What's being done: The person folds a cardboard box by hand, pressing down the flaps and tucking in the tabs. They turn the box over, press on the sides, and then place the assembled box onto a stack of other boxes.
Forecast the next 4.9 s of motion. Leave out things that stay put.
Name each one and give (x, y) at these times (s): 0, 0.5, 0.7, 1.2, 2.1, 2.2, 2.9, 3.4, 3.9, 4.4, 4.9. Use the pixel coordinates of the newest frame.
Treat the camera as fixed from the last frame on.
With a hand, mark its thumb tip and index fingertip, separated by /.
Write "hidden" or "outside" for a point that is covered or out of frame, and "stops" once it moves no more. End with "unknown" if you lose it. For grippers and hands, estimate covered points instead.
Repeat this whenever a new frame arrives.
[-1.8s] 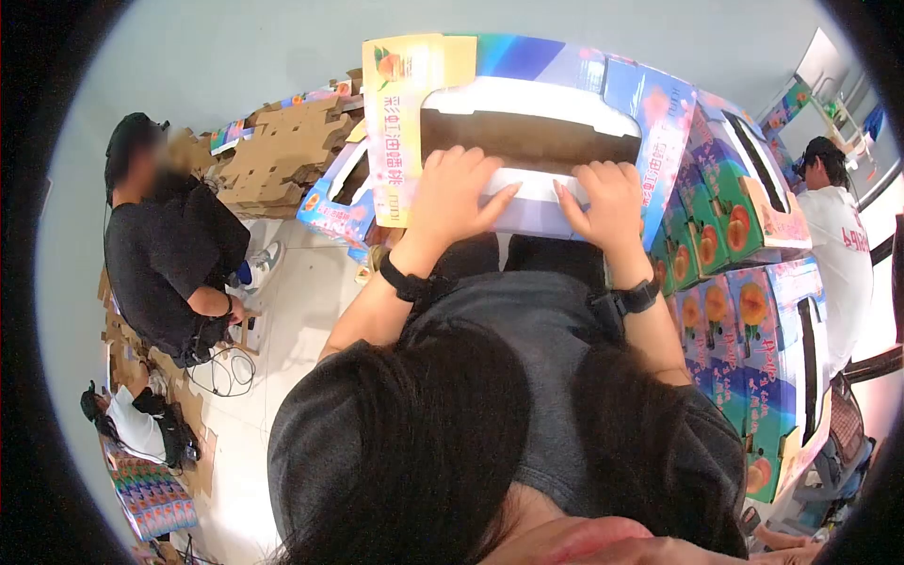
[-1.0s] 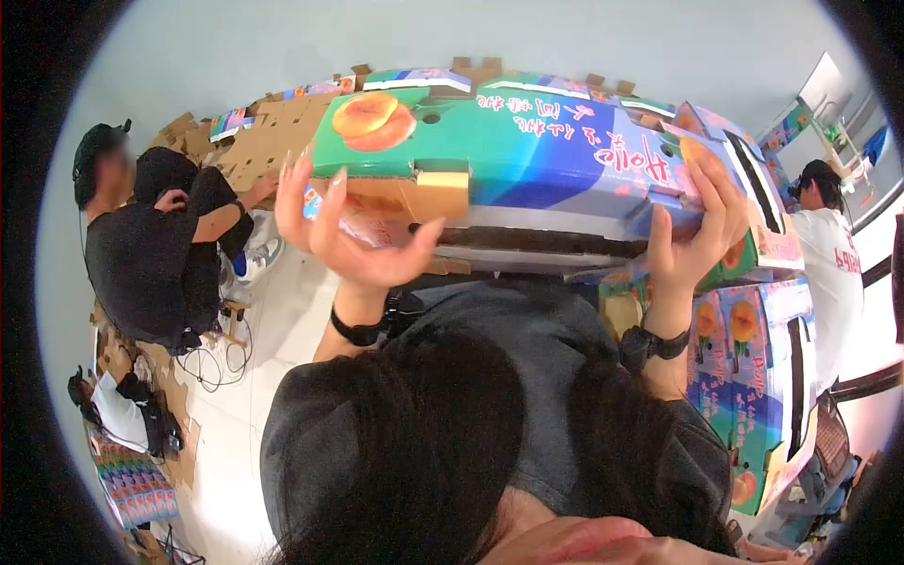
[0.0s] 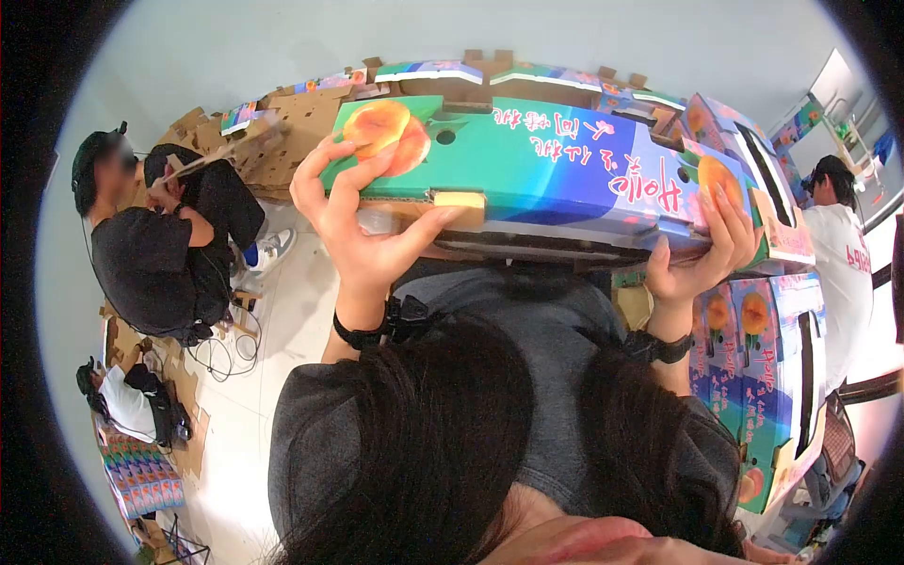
colorful peach-print cardboard box: (537, 177) (539, 178) (540, 177) (531, 183) (533, 160) (534, 157) (527, 132) (527, 132) (531, 138) stops
left hand: (447, 204)/(387, 161) (452, 211)/(391, 165) (446, 213)/(382, 157) (383, 239)/(269, 127) (395, 157)/(383, 139) (398, 157)/(363, 134) (503, 222)/(499, 142) (503, 227)/(501, 146) (502, 247)/(512, 166) (523, 226)/(528, 149) (516, 229)/(529, 158)
right hand: (654, 232)/(706, 195) (674, 243)/(708, 201) (674, 247)/(708, 203) (679, 255)/(712, 210) (575, 253)/(589, 188) (566, 250)/(578, 177) (542, 201)/(564, 135) (537, 192)/(564, 139) (539, 217)/(573, 157) (545, 208)/(576, 157) (543, 209)/(572, 155)

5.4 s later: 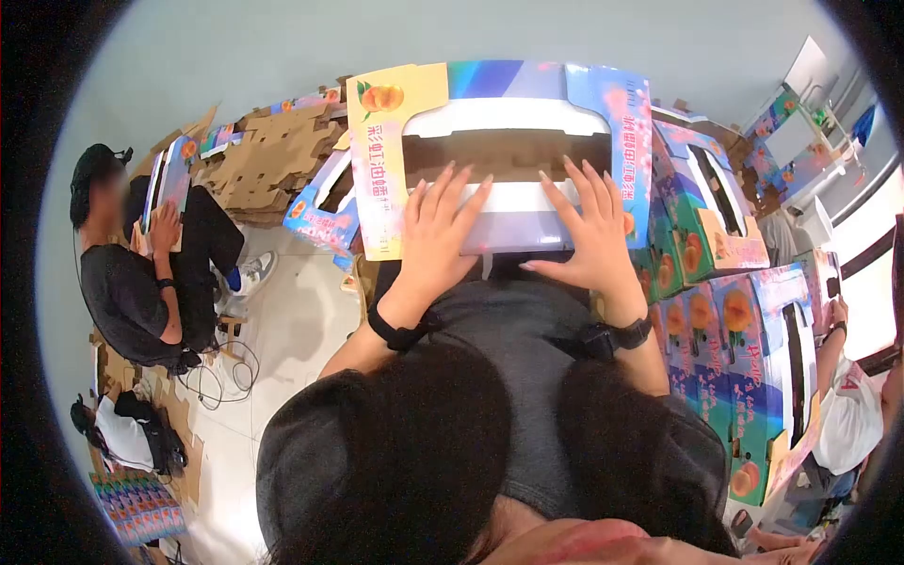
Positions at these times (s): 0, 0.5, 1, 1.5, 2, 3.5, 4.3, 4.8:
colorful peach-print cardboard box: (501, 158) (520, 161) (516, 139) (517, 147) (540, 157) (508, 149) (507, 156) (504, 162)
left hand: (474, 250)/(492, 182) (400, 200)/(319, 159) (409, 236)/(361, 170) (438, 266)/(389, 179) (419, 212)/(377, 167) (455, 244)/(444, 199) (440, 212)/(436, 200) (429, 202)/(440, 206)
right hand: (535, 253)/(547, 179) (558, 251)/(569, 187) (581, 207)/(581, 163) (602, 207)/(595, 155) (596, 240)/(604, 181) (479, 261)/(465, 181) (541, 272)/(528, 201) (540, 267)/(545, 194)

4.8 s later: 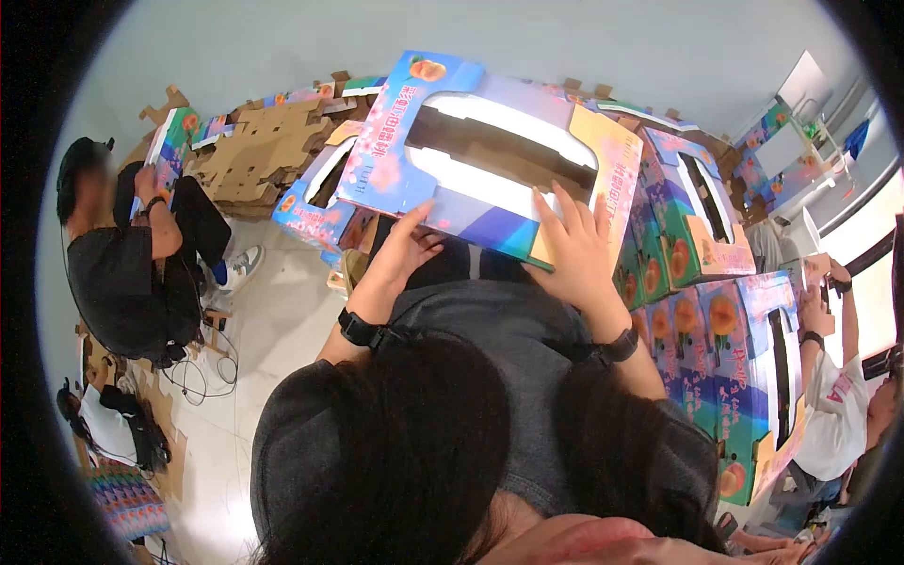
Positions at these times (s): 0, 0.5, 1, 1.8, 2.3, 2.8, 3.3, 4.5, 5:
colorful peach-print cardboard box: (497, 162) (616, 72) (716, 150) (716, 178) stops
colorful peach-print cardboard box: (319, 191) (319, 191) (319, 191) (319, 191) (319, 191) (356, 122) (373, 115) (483, 42) (528, 78)
left hand: (422, 199)/(433, 203) (387, 208)/(385, 169) (350, 188)/(342, 164) (363, 197)/(372, 181) (334, 200)/(330, 195) (363, 227)/(344, 183) (365, 213)/(344, 177) (402, 197)/(387, 129) (411, 245)/(442, 189)
right hand: (530, 266)/(538, 195) (619, 168)/(641, 109) (702, 195)/(722, 154) (695, 219)/(722, 181) (471, 178)/(472, 153) (483, 235)/(470, 189) (485, 235)/(473, 187) (551, 181)/(557, 164) (509, 192)/(533, 150)

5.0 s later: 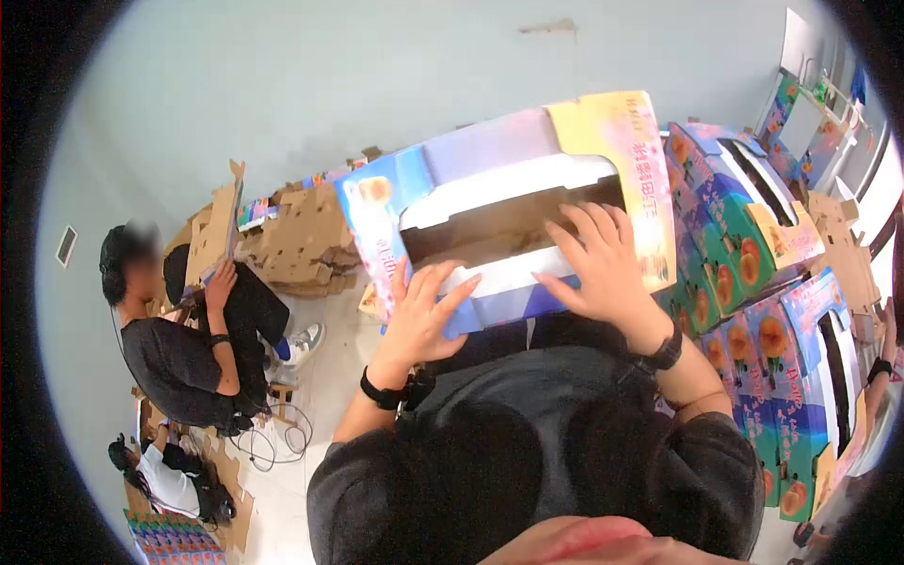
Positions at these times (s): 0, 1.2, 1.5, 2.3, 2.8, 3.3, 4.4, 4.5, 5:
colorful peach-print cardboard box: (511, 219) (526, 253) (517, 261) (517, 263) (536, 264) (532, 251) (527, 254) stops
left hand: (460, 329)/(479, 277) (526, 355)/(526, 299) (511, 415)/(545, 339) (426, 290)/(487, 256) (428, 292)/(464, 241) (426, 245)/(490, 235) (420, 271)/(466, 233) (423, 269)/(466, 230) (428, 280)/(469, 236)
right hand: (542, 272)/(557, 226) (651, 218)/(666, 182) (635, 229)/(649, 199) (633, 230)/(654, 202) (645, 248)/(667, 218) (608, 252)/(664, 205) (609, 267)/(667, 229) (609, 268)/(668, 229) (610, 280)/(672, 243)

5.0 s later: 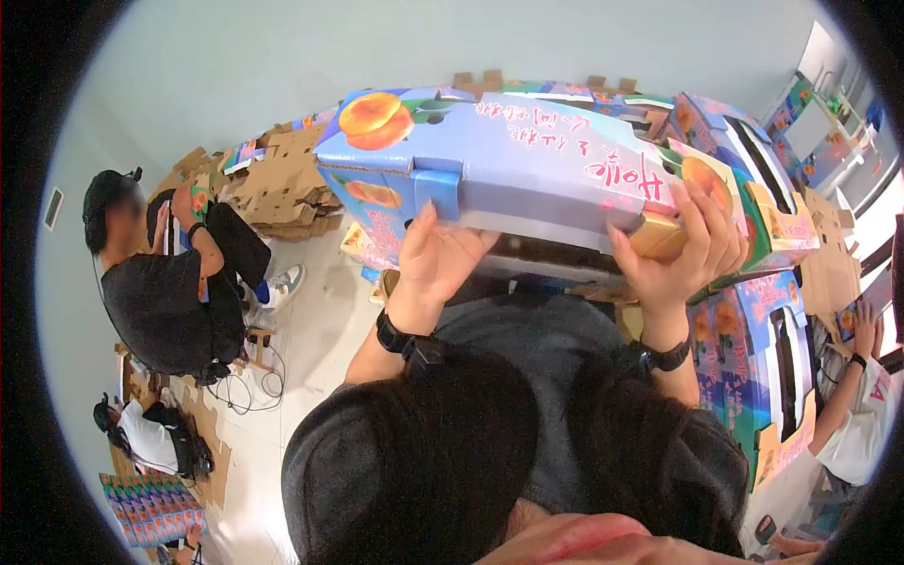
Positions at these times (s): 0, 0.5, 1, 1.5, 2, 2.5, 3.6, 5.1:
colorful peach-print cardboard box: (523, 191) (516, 194) (517, 194) (529, 186) (539, 171) (527, 166) (529, 172) (529, 158)
left hand: (414, 203)/(461, 164) (418, 203)/(468, 175) (427, 202)/(452, 165) (460, 205)/(522, 213) (495, 192)/(497, 187) (486, 186)/(488, 187) (487, 202)/(487, 203) (494, 172)/(489, 174)
right hand: (608, 221)/(676, 190) (604, 216)/(669, 184) (608, 217)/(673, 185) (614, 171)/(672, 143) (602, 110)/(640, 93) (546, 203)/(571, 166) (579, 277)/(576, 248) (558, 246)/(550, 169)

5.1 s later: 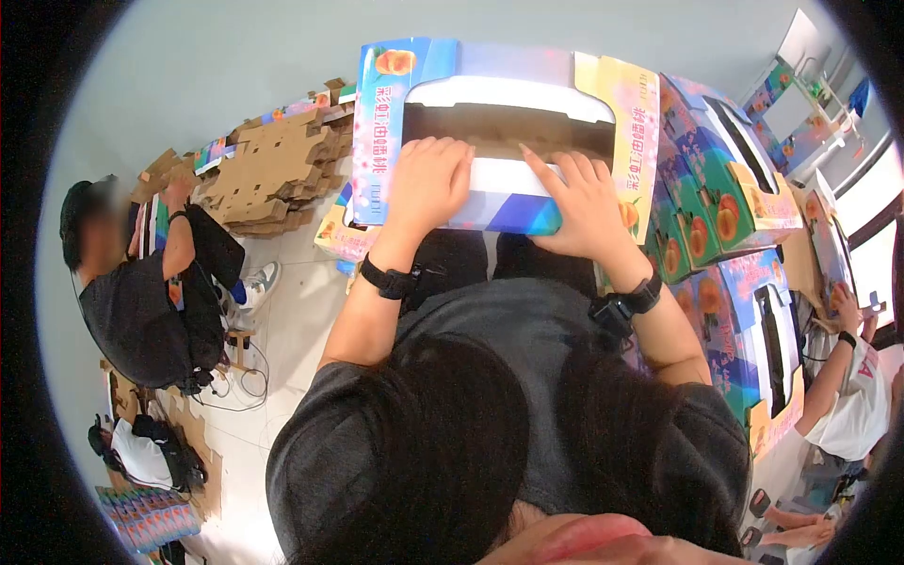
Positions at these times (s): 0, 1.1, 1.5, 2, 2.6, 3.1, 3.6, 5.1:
colorful peach-print cardboard box: (506, 138) (527, 144) (662, 139) (795, 322) (795, 345) (790, 323) (787, 344) (787, 344)
left hand: (469, 155)/(463, 156) (332, 235)/(278, 220) (294, 229)/(257, 221) (316, 222)/(285, 208) (319, 219)/(300, 202) (326, 214)/(315, 199) (332, 209)/(323, 197) (333, 212)/(329, 204)
right hand: (538, 229)/(527, 149) (561, 245)/(556, 193) (697, 272)/(737, 199) (795, 421)/(833, 365) (796, 416)/(828, 376) (777, 403)/(810, 352) (736, 302)/(745, 274) (595, 179)/(609, 188)

